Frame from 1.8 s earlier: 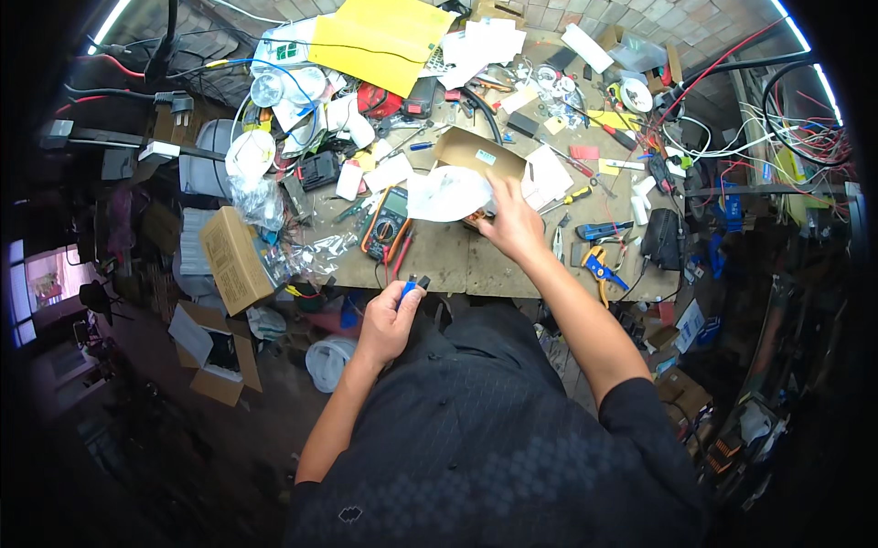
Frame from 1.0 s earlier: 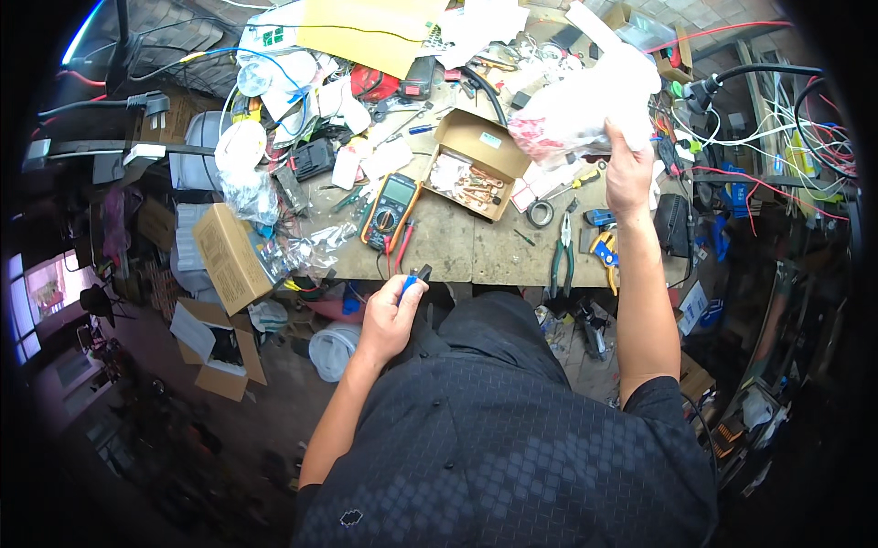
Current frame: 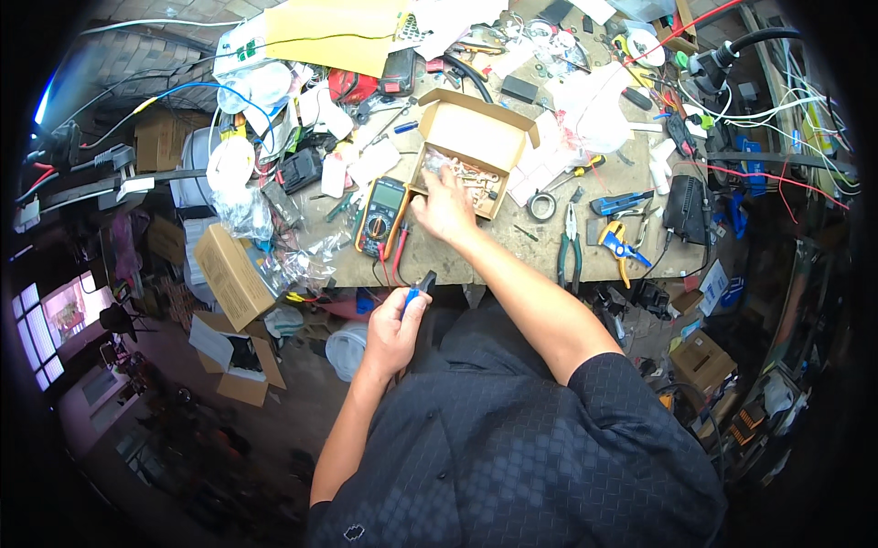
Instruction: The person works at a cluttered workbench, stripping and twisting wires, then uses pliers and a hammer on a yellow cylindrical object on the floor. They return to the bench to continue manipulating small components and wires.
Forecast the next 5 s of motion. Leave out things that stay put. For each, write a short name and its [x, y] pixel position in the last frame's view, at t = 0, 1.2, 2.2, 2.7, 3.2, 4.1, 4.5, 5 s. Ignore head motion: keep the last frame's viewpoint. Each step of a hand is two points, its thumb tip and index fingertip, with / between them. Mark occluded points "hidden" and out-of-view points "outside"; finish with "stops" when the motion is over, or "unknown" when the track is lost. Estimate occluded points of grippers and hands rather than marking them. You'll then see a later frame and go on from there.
cable with blue and black wire ends: [413, 295] [382, 304] [385, 310] [479, 329] [510, 335] [508, 342] [511, 338] [512, 336]
copper ring terminal: hidden hidden [494, 275] [496, 323] [523, 322] [514, 334] stops
left hand: [421, 300]/[425, 302] [388, 309]/[396, 311] [388, 320]/[399, 319] [469, 332]/[487, 325] [508, 344]/[507, 329] [506, 350]/[503, 338] [506, 344]/[502, 331] [505, 341]/[505, 330]
right hand: [423, 198]/[427, 170] [468, 181]/[473, 182] [496, 275]/[488, 265] [509, 317]/[501, 311] [541, 315]/[530, 306] [524, 324]/[511, 317] stops

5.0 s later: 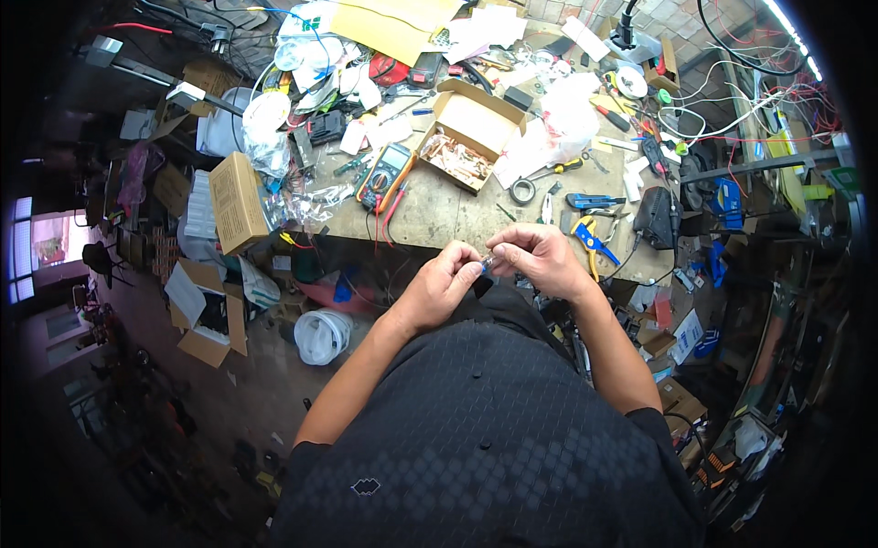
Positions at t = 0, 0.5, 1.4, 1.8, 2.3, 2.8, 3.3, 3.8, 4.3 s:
cable with blue and black wire ends: [483, 267] [479, 266] [475, 269] [480, 268] [477, 268] [479, 270] [480, 272] [482, 275] [470, 283]
copper ring terminal: [490, 258] [490, 255] [486, 260] [487, 262] [485, 261] [488, 264] [490, 267] [491, 272] [492, 276]
left hand: [475, 269]/[477, 263] [473, 268]/[477, 264] [470, 271]/[475, 269] [477, 269]/[481, 268] [474, 268]/[481, 272] [475, 268]/[480, 274] [480, 278]/[482, 281] [482, 282]/[482, 268] [479, 288]/[479, 276]
right hand: [499, 248]/[490, 247] [493, 263]/[484, 248] [486, 270]/[479, 249] [493, 256]/[487, 248] [493, 258]/[484, 249] [495, 254]/[483, 246] [481, 278]/[499, 287] [494, 265]/[500, 287] [495, 286]/[512, 279]

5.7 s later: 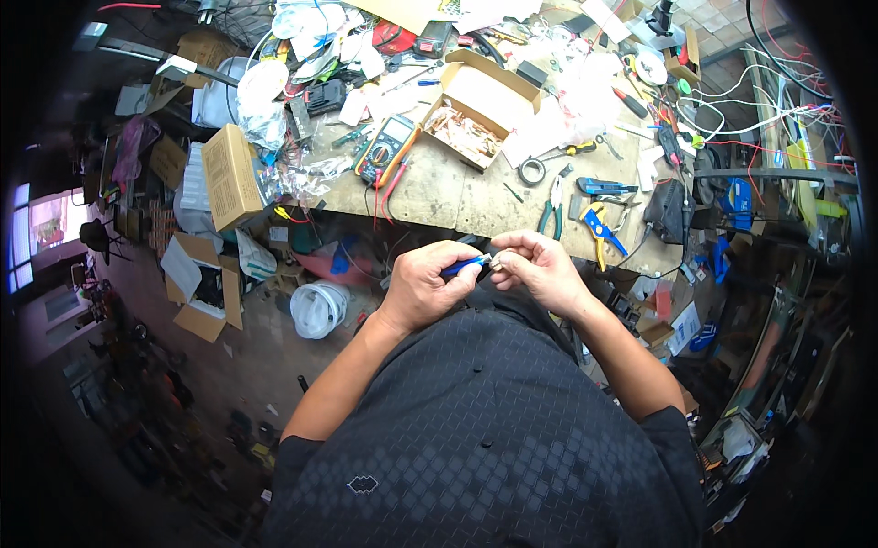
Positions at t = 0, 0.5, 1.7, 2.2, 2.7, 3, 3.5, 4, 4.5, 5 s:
cable with blue and black wire ends: [465, 266] [462, 262] [460, 258] [461, 258] [468, 261] [473, 262] [473, 261] [458, 245] [448, 235] [445, 220]
copper ring terminal: [491, 259] [486, 255] [481, 255] [479, 254] [480, 258] [481, 259] [482, 255] [471, 232] [459, 224] [456, 209]
green-handled pliers: [554, 204] [554, 204] [554, 204] [554, 204] [554, 204] [554, 204] [554, 204] [554, 204] [559, 204] [485, 219]
left hand: [474, 269]/[476, 257] [473, 265]/[473, 253] [467, 265]/[470, 251] [466, 264]/[469, 255] [470, 267]/[473, 261] [471, 269]/[478, 266] [474, 265]/[480, 262] [460, 251]/[464, 247] [450, 240]/[453, 237] [446, 225]/[446, 221]
right hand: [506, 254]/[495, 247] [496, 245]/[489, 243] [490, 244]/[483, 243] [486, 242]/[491, 238] [486, 246]/[492, 245] [485, 248]/[490, 246] [485, 244]/[488, 243] [543, 223]/[552, 225] [547, 228]/[555, 234] [511, 280]/[486, 245]

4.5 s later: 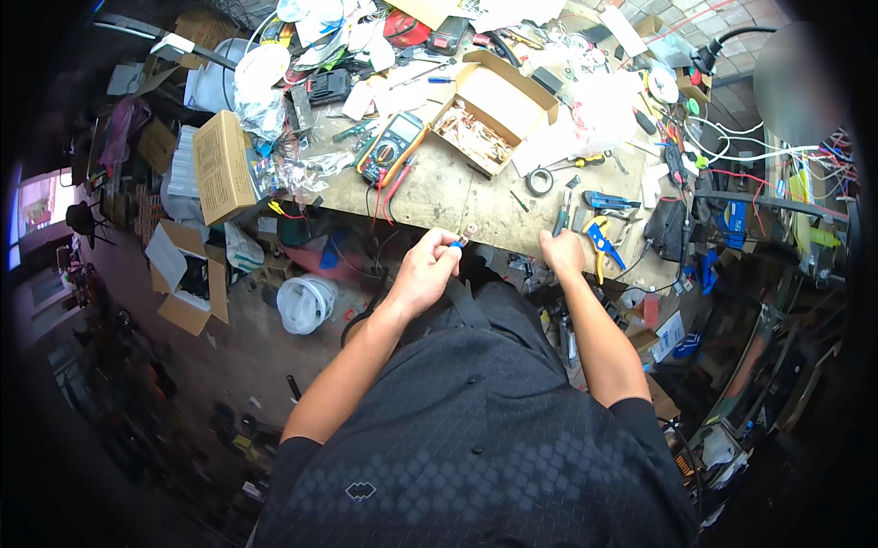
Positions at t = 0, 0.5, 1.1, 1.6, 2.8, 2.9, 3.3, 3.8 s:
cable with blue and black wire ends: [454, 245] [451, 228] [438, 222] [435, 222] [443, 222] [440, 220] [423, 203] [428, 220]
copper ring terminal: [466, 234] [463, 218] [454, 208] [451, 211] [460, 210] [459, 208] [436, 188] [441, 203]
green-handled pliers: [564, 216] [495, 235] [440, 241] [443, 245] [466, 248] [466, 247] [471, 238] [472, 253]
left hand: [457, 251]/[459, 248] [452, 234]/[452, 229] [440, 224]/[438, 219] [437, 226]/[435, 221] [444, 224]/[443, 218] [444, 222]/[442, 216] [423, 207]/[429, 204] [431, 224]/[436, 221]
right hand: [548, 239]/[555, 244] [520, 296]/[494, 259] [483, 299]/[460, 267] [482, 295]/[460, 275] [481, 298]/[484, 280] [482, 295]/[484, 278] [493, 291]/[481, 269] [495, 298]/[494, 252]

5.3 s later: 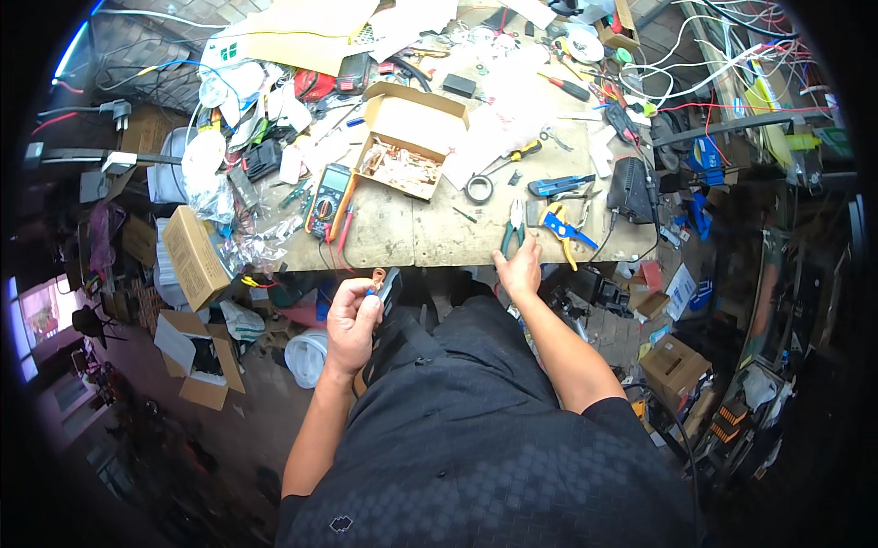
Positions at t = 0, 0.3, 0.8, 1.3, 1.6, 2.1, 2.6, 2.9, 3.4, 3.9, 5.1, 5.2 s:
cable with blue and black wire ends: [370, 293] [376, 291] [363, 292] [368, 293] [366, 303] [317, 308] [274, 307] [265, 297] [346, 299] [380, 314] [360, 321] [360, 321]
copper ring terminal: [377, 277] [381, 273] [366, 276] [375, 276] [370, 285] [319, 291] [278, 282] [268, 271] [362, 272] [400, 288] [381, 293] [382, 293]
small blue-handled screwdriver: [355, 122] [355, 122] [355, 122] [355, 122] [355, 122] [355, 122] [342, 116] [332, 112] [377, 260] [445, 273] [419, 266] [420, 265]
left hand: [375, 297]/[376, 285] [376, 295]/[377, 283] [366, 297]/[368, 288] [373, 296]/[374, 280] [370, 305]/[375, 294] [320, 311]/[324, 301] [276, 304]/[281, 295] [269, 292]/[270, 283] [350, 299]/[349, 286] [388, 314]/[386, 299] [382, 318]/[377, 310] [383, 318]/[377, 311]
right hand: [498, 253]/[529, 231] [516, 237]/[530, 225] [557, 225]/[559, 227] [575, 223]/[575, 225] [544, 217]/[544, 220] [480, 215]/[481, 210] [376, 117]/[381, 116] [352, 115]/[352, 106] [381, 275]/[384, 250] [437, 281]/[442, 262] [414, 277]/[422, 262] [414, 276]/[422, 261]

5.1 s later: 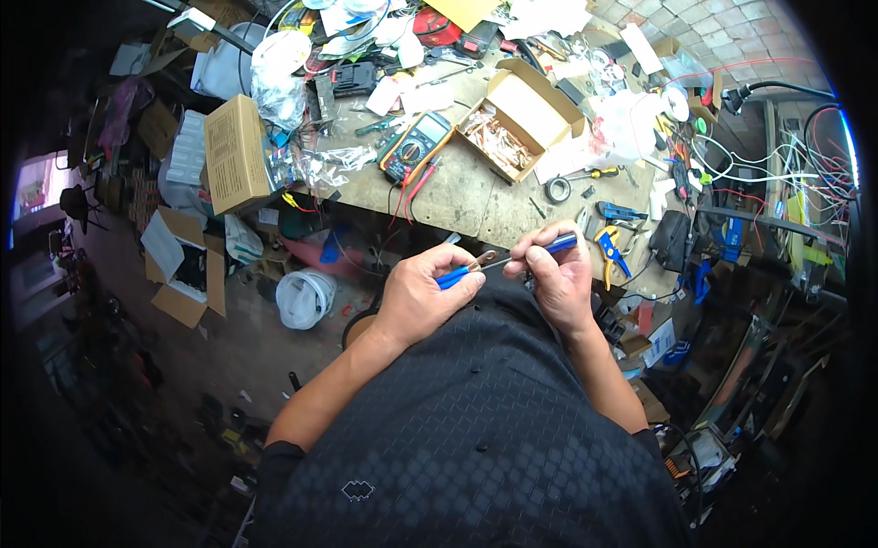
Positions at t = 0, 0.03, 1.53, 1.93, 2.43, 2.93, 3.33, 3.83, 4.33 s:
cable with blue and black wire ends: [453, 277] [453, 277] [460, 302] [465, 311] [465, 306] [471, 305] [473, 305] [468, 306] [463, 302]
copper ring terminal: [486, 256] [486, 256] [479, 302] [483, 308] [484, 302] [490, 301] [491, 302] [484, 302] [478, 298]
small blue-handled screwdriver: [560, 244] [560, 243] [483, 309] [502, 314] [485, 315] [491, 314] [493, 311] [489, 309] [482, 304]
left hand: [480, 280]/[474, 271] [480, 280]/[473, 272] [464, 300]/[463, 310] [471, 306]/[467, 315] [470, 301]/[467, 312] [475, 300]/[474, 310] [475, 301]/[472, 311] [469, 299]/[470, 313] [464, 292]/[464, 307]
right hand: [533, 251]/[541, 240] [533, 251]/[541, 239] [491, 313]/[506, 313] [515, 321]/[525, 320] [500, 324]/[516, 325] [506, 322]/[522, 326] [509, 319]/[522, 320] [501, 315]/[521, 318] [493, 308]/[510, 310]

